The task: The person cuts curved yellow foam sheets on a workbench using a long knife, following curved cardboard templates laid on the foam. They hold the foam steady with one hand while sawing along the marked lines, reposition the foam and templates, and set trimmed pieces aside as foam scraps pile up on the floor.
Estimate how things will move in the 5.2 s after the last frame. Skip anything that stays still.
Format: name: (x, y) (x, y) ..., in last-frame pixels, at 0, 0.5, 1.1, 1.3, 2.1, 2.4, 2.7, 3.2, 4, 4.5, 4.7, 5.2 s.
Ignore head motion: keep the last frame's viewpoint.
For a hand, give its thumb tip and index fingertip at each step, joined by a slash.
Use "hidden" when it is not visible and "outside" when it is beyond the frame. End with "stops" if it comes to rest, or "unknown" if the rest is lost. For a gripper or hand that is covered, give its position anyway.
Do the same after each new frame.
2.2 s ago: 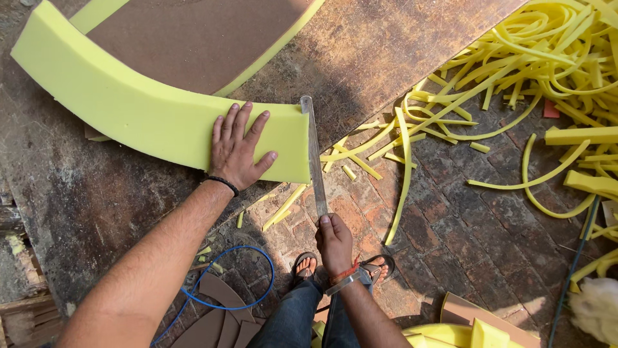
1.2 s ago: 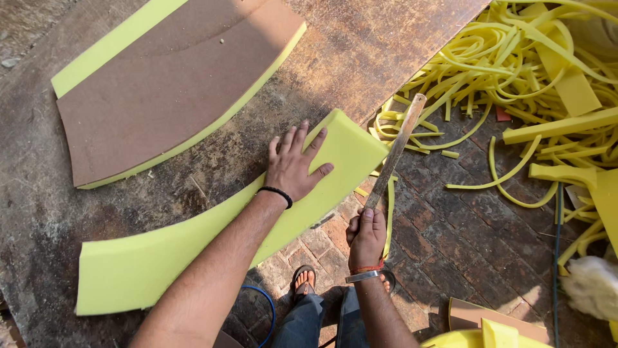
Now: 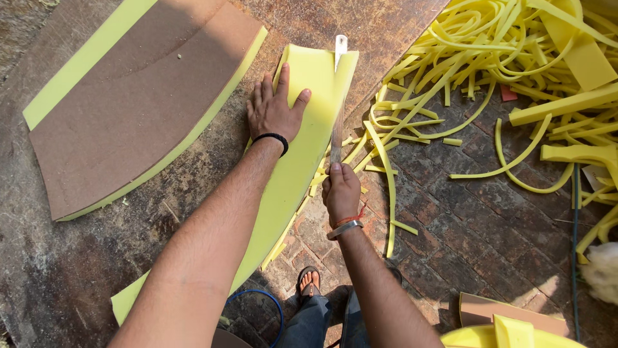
long flat steel knife: (338, 111) (319, 165) (320, 184) (325, 162) (304, 202) (313, 159) (312, 196) (303, 186) (487, 306) outside outside outside
narrow curved yellow foam piece: (275, 198) (277, 195) (271, 172) (287, 157) (296, 168) (273, 171) (299, 147) (299, 152) (342, 147) outside outside outside
left hand: (310, 94)/(284, 65) (312, 84)/(289, 56) (284, 194)/(275, 155) (302, 162)/(287, 123) (310, 89)/(308, 69) (259, 217)/(260, 178) (289, 180)/(289, 147) (289, 158)/(299, 133) (283, 193)/(272, 175) outside/(384, 333) outside outside
right hand: (333, 182)/(325, 192) (314, 226)/(308, 237) (312, 231)/(306, 241) (314, 226)/(307, 237) (292, 250)/(283, 261) (292, 241)/(284, 251) (296, 249)/(288, 261) (275, 261)/(267, 273) outside outside outside outside

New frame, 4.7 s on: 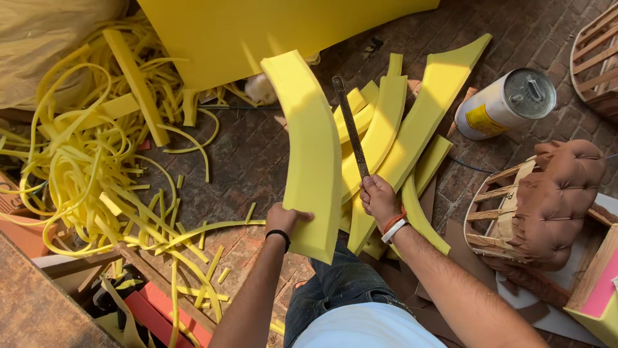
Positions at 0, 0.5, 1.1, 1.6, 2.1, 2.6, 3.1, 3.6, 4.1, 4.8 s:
long flat steel knife: (351, 129) (324, 122) (46, 305) outside outside outside outside outside outside outside
narrow curved yellow foam piece: (314, 150) (399, 157) hidden hidden hidden hidden hidden hidden hidden hidden
left hand: (309, 218)/(297, 215) (283, 241)/(273, 231) outside outside outside outside outside outside outside outside
right hand: (366, 179)/(362, 189) (342, 165)/(340, 174) (123, 270)/(136, 273) (93, 343)/(108, 345) outside outside outside outside outside/(1, 344) outside

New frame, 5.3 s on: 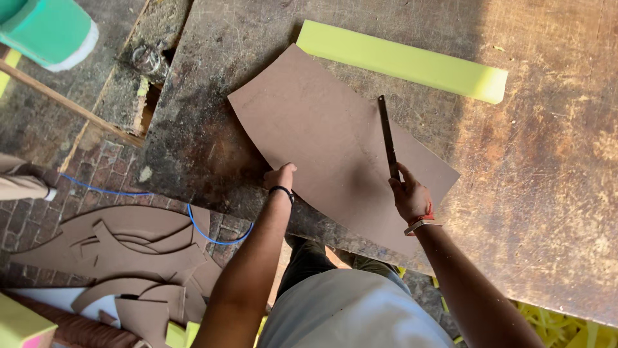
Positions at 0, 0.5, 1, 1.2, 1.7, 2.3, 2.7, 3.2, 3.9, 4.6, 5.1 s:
long flat steel knife: (388, 138) (416, 115) (487, 197) (513, 269) (465, 318) (397, 249) (385, 236) (348, 264) (315, 295) (375, 323) (385, 335)
wide yellow foam panel with brown cardboard backing: (338, 145) (338, 110) (325, 89) (405, 169) (333, 172) (312, 179) (312, 184) (316, 188) (319, 194) (322, 198) (371, 233)
left hand: (296, 166)/(277, 173) (313, 102)/(311, 99) (438, 89)/(446, 51) (404, 211)/(436, 194) (296, 223)/(322, 215) (379, 228)/(390, 203) (369, 234)/(381, 209) (377, 237)/(383, 205) (383, 239)/(384, 197) (313, 276)/(364, 257) (358, 254)/(359, 253)
right hand: (391, 182)/(398, 164) (407, 164)/(415, 151) (445, 233)/(458, 221) (464, 296)/(474, 285) (416, 342)/(407, 342) (374, 290)/(364, 293) (359, 271)/(347, 274) (338, 289)/(327, 293) (306, 321)/(294, 329) (323, 336)/(312, 331) (332, 343)/(322, 338)

